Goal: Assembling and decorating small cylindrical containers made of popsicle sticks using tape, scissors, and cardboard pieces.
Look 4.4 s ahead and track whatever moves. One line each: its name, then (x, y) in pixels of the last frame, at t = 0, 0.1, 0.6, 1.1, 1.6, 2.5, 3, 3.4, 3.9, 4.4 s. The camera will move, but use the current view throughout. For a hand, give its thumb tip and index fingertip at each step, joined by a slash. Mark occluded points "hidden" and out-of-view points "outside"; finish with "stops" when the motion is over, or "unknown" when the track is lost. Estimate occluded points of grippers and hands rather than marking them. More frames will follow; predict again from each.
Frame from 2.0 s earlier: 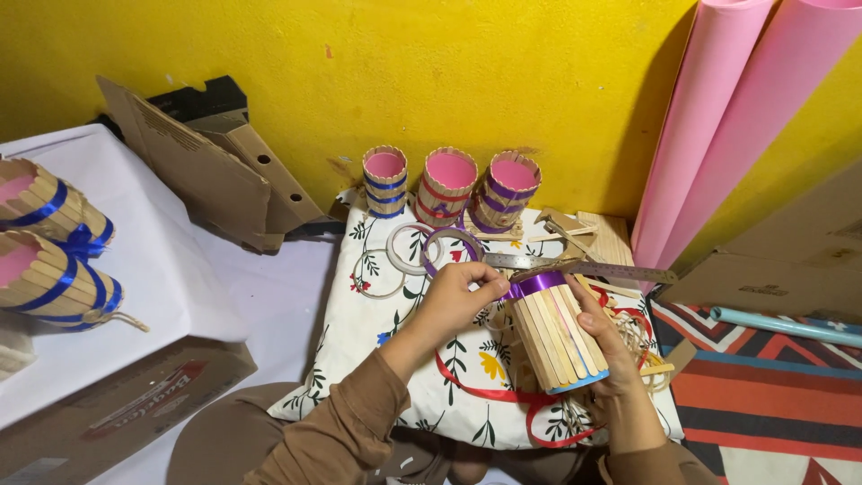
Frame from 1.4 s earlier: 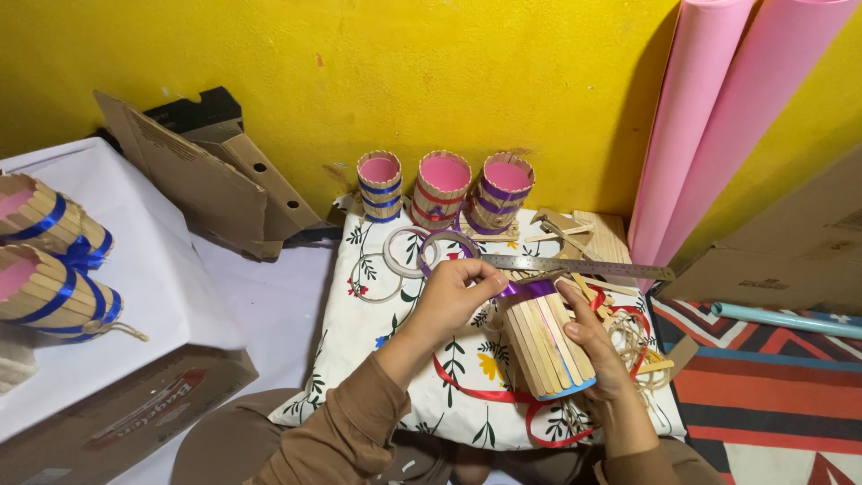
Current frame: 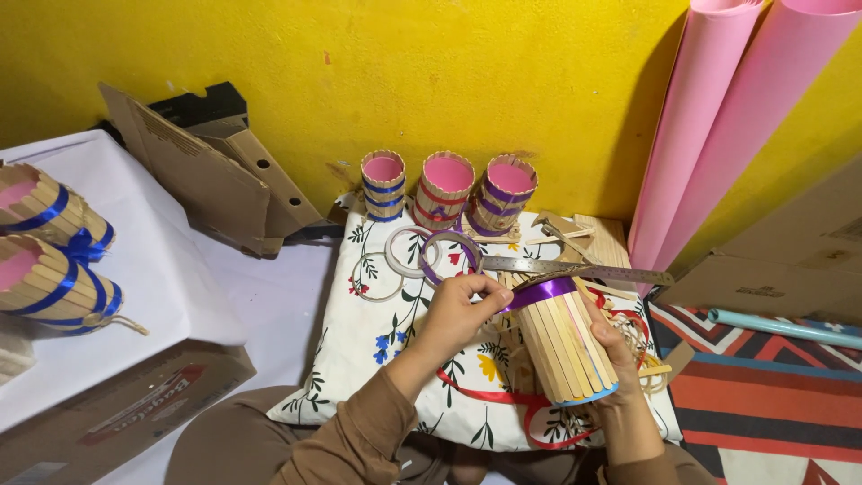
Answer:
popsicle-stick coin bank with white slotted lid: (566, 341) (567, 341) (540, 329) (515, 298) (523, 299) (543, 311) (554, 312) (557, 312) (564, 309) (565, 308)
left hand: (508, 298)/(512, 300) (510, 297)/(513, 302) (497, 279)/(498, 285) (479, 252)/(480, 255) (487, 248)/(486, 253) (506, 258)/(496, 262) (514, 264)/(493, 255) (502, 264)/(474, 251) stops
right hand: (594, 333)/(568, 288) (594, 334)/(567, 288) (570, 322)/(542, 289) (533, 288)/(517, 275) (543, 286)/(525, 278) (570, 299)/(545, 289) (583, 299)/(551, 286) (589, 291)/(550, 281) (590, 282)/(542, 280) (591, 274)/(535, 282)

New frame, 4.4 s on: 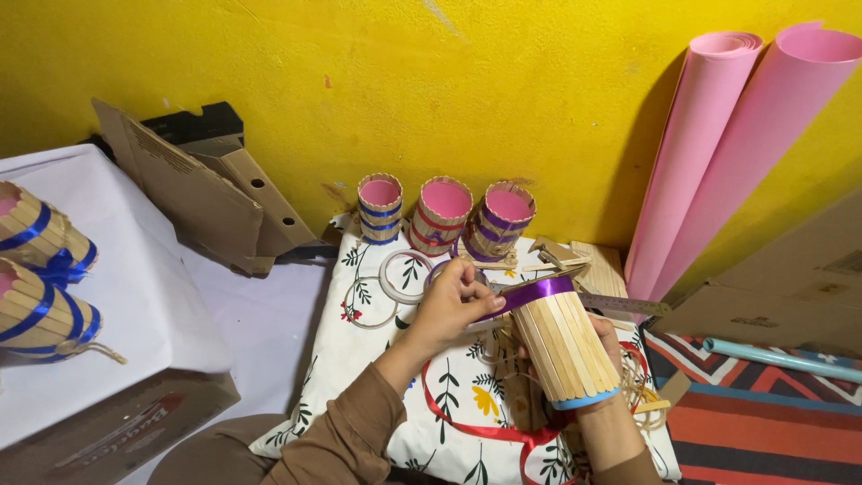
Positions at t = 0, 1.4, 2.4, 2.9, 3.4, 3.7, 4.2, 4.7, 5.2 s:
popsicle-stick coin bank with white slotted lid: (564, 342) (566, 334) (500, 345) (509, 347) stops
black-handled scissors: hidden hidden hidden hidden (553, 408) (562, 412) (575, 399) (583, 399) (499, 383)
left hand: (498, 301)/(470, 276) (505, 290)/(468, 272) (461, 301)/(433, 282) (460, 314)/(441, 295) (467, 319)/(450, 298) (462, 317)/(451, 295) (452, 314)/(447, 297) stops
right hand: (591, 308)/(533, 312) (575, 302)/(525, 309) (525, 307)/(495, 315) (522, 305)/(507, 303) (531, 310)/(524, 296) (562, 402)/(571, 386) (580, 403)/(578, 376) (617, 422)/(563, 409) (512, 397)/(497, 402)

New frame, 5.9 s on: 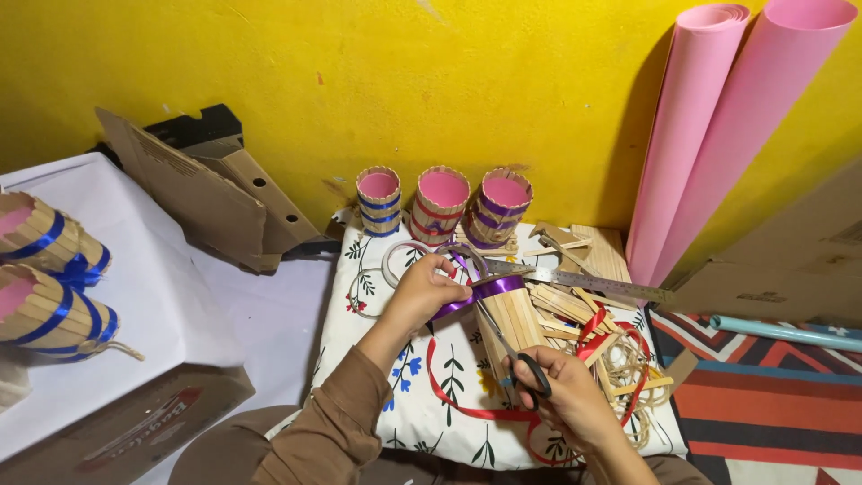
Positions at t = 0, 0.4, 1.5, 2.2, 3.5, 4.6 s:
popsicle-stick coin bank with white slotted lid: (510, 327) (510, 327) (510, 327) (496, 326) (526, 293) (487, 314)
black-handled scissors: (509, 348) (511, 344) (541, 376) hidden (562, 392) hidden
left hand: (463, 292)/(455, 272) (465, 291)/(454, 269) (448, 298)/(450, 290) (436, 310)/(439, 311) (503, 342)/(494, 256) (492, 363)/(472, 289)
right hand: (520, 361)/(505, 366) (520, 358)/(508, 363) (533, 396)/(543, 366) (484, 345)/(536, 293) (550, 318)/(531, 270) (490, 366)/(516, 298)

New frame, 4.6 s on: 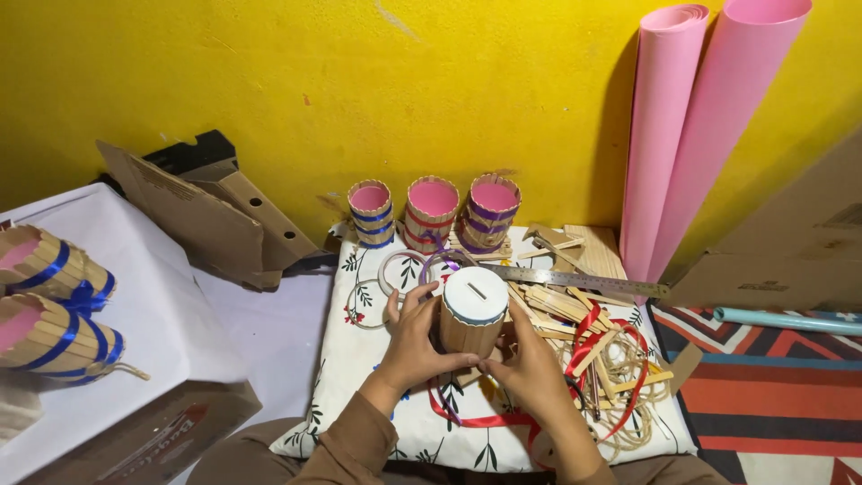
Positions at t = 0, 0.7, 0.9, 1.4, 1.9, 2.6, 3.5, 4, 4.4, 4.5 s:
popsicle-stick coin bank with white slotted lid: (471, 317) (436, 301) (374, 287) (354, 292) (334, 283) (351, 280) (419, 282) (416, 288) stops
purple ribbon roll: (448, 264) (448, 264) (448, 264) (448, 280) (527, 288) (509, 297) (525, 291) stops
white tape roll: (404, 273) (404, 273) (412, 276) (435, 285) (461, 294) (455, 297) stops
thin empty tape ring: (369, 303) (369, 303) (391, 311) (449, 333) (514, 357) (508, 361) (508, 361) hidden hidden hidden
left hand: (480, 365)/(457, 293) (455, 350)/(415, 291) (415, 313)/(328, 287) (399, 307)/(318, 295) (386, 295)/(293, 303) (396, 292)/(310, 284) (438, 320)/(394, 280) (436, 335)/(392, 277) (430, 334)/(396, 279) (424, 336)/(394, 283)
right hand: (479, 368)/(502, 299) (511, 336)/(529, 286) (482, 343)/(480, 318) (417, 302)/(417, 296) (496, 311)/(490, 305) (503, 283)/(506, 280) (475, 322)/(471, 309) (443, 319)/(449, 302) (443, 319)/(450, 310) (444, 327)/(454, 299)

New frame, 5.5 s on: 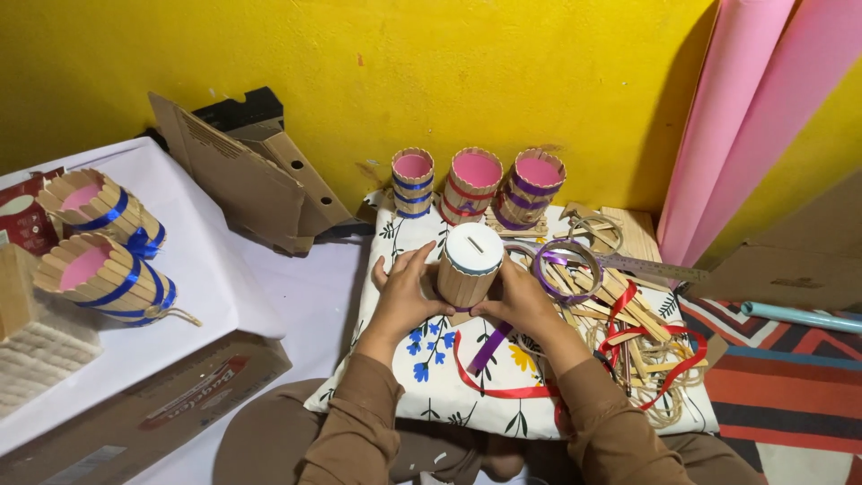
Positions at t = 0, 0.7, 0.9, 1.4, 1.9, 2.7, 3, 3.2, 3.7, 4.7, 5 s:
left hand: (455, 315)/(432, 244) (428, 289)/(425, 251) (433, 301)/(425, 257) (445, 312)/(432, 255) (456, 317)/(431, 251) (464, 311)/(426, 242) (465, 315)/(425, 244) (452, 293)/(414, 245) (416, 263)/(406, 279) (416, 262)/(408, 277) (415, 262)/(408, 268)
right hand: (468, 317)/(496, 241) (469, 317)/(495, 243) (471, 322)/(486, 257) (469, 325)/(484, 263) (475, 317)/(484, 256) (498, 295)/(502, 249) (605, 279)/(605, 257) (648, 324)/(648, 319) (645, 342)/(645, 332) (567, 297)/(562, 286) (574, 290)/(571, 280)

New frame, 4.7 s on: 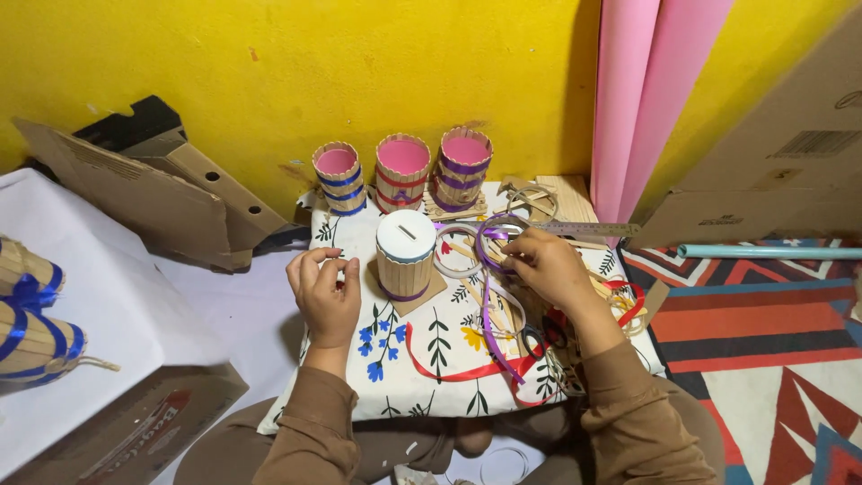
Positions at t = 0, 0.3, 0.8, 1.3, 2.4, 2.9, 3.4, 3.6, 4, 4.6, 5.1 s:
purple ribbon roll: (505, 244) (503, 243) (505, 241) (491, 260) stops
white tape roll: (458, 251) (458, 251) (465, 248) (503, 273) (420, 393) (418, 419) (404, 396) (389, 380) (304, 297) (299, 270) (300, 266)
left hand: (356, 256)/(350, 273) (355, 257)/(348, 264) (351, 269)/(348, 273) (402, 303)/(391, 287) (413, 427)/(421, 421) (438, 449)/(435, 438) (426, 428)/(422, 420) (418, 407)/(410, 406) (369, 302)/(348, 296) (358, 276)/(340, 275) (356, 272)/(339, 274)
right hand: (512, 266)/(506, 256) (518, 258)/(514, 248) (476, 246)/(475, 248) (541, 246)/(527, 262) (473, 367)/(459, 350) (464, 384)/(472, 379) (458, 368)/(446, 338) (450, 354)/(449, 351) (441, 286)/(443, 280) (436, 268)/(439, 264) (435, 266)/(438, 262)

